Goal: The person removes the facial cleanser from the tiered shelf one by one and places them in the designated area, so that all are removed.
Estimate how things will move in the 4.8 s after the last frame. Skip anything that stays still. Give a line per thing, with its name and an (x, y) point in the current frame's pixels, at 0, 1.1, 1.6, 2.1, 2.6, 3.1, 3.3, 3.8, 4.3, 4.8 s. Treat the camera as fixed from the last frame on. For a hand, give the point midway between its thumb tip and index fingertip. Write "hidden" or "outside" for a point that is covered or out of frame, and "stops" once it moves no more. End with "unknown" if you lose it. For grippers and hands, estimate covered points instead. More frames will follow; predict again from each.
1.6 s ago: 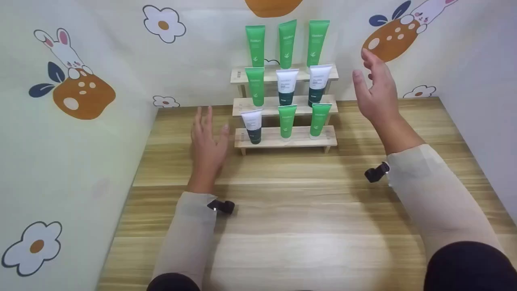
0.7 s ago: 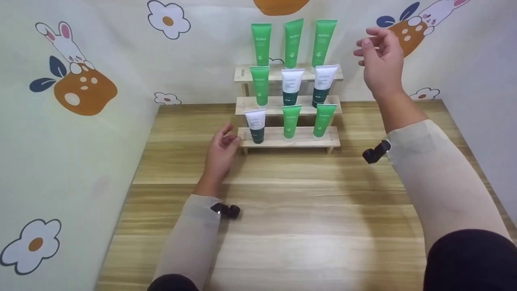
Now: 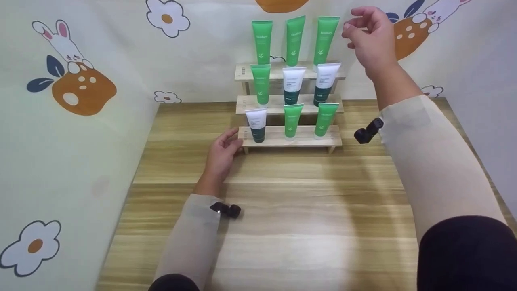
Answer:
green cleanser tube: (325, 40) (332, 40) (357, 47) (364, 71) (364, 99) (360, 107) (358, 110) (354, 113) stops
right hand: (344, 22) (338, 32) (366, 33) (373, 55) (369, 86) (364, 95) (361, 98) (356, 101) (358, 102) (366, 88)

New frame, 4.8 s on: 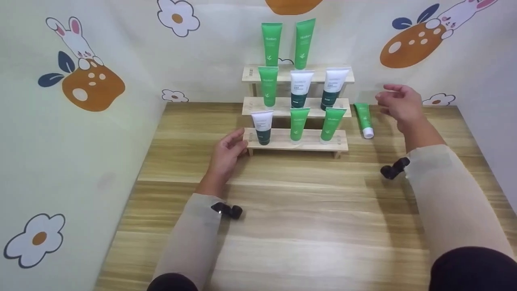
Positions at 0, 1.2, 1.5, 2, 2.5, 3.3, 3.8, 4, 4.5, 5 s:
green cleanser tube: (303, 44) (303, 44) (303, 44) (303, 44) (303, 45) (336, 45) (364, 51) (372, 54) (386, 78) (390, 103)
right hand: (375, 94) (341, 34) (322, 31) (316, 26) (306, 29) (345, 25) (379, 32) (389, 36) (401, 59) (400, 84)

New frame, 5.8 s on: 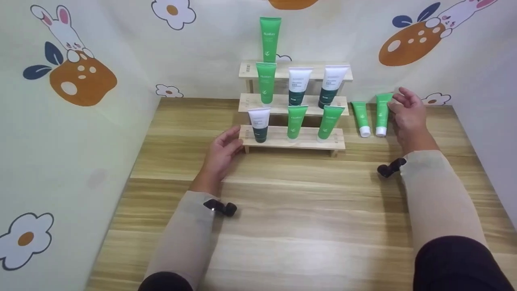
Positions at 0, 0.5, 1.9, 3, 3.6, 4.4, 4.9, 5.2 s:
green cleanser tube: (270, 40) (270, 40) (270, 40) (270, 40) (270, 40) (270, 40) (281, 44) (298, 40)
right hand: (390, 96) (384, 101) (390, 79) (334, 22) (299, 18) (273, 26) (287, 25) (306, 22)

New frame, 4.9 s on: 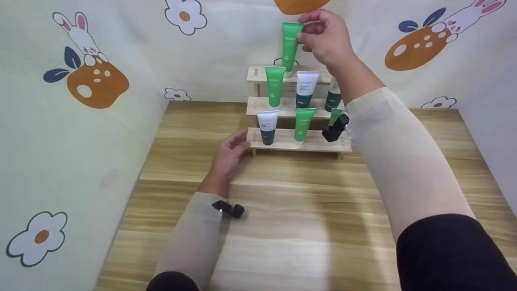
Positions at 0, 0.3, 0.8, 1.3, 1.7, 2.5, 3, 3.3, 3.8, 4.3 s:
green cleanser tube: (289, 49) (306, 44) (350, 47) (375, 51) (396, 73) (411, 109) (406, 120) stops
right hand: (296, 30) (314, 27) (360, 29) (391, 34) (411, 53) (423, 92) (411, 102) (409, 104) (410, 106) (412, 100)

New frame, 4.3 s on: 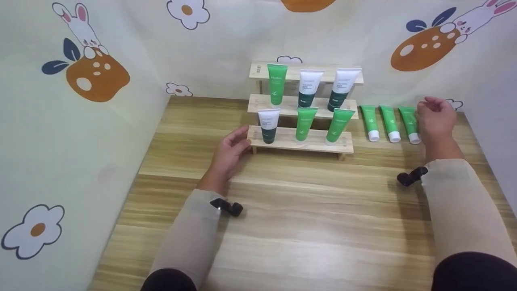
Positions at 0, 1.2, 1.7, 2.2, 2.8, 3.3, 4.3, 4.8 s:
white and dark green cleanser tube: (342, 90) (342, 90) (341, 90) (345, 90) (370, 93) (402, 100) (436, 119) (436, 123)
right hand: (418, 102) (366, 80) (352, 78) (354, 79) (379, 82) (410, 87) (444, 108) (443, 111)

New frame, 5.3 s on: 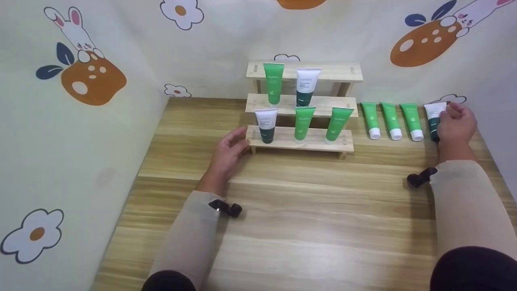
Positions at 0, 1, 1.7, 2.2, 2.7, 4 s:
white and dark green cleanser tube: (306, 87) (306, 87) (306, 87) (306, 87) (306, 87) (323, 90)
right hand: (445, 107) (445, 96) (392, 88) (358, 84) (328, 80) (331, 76)

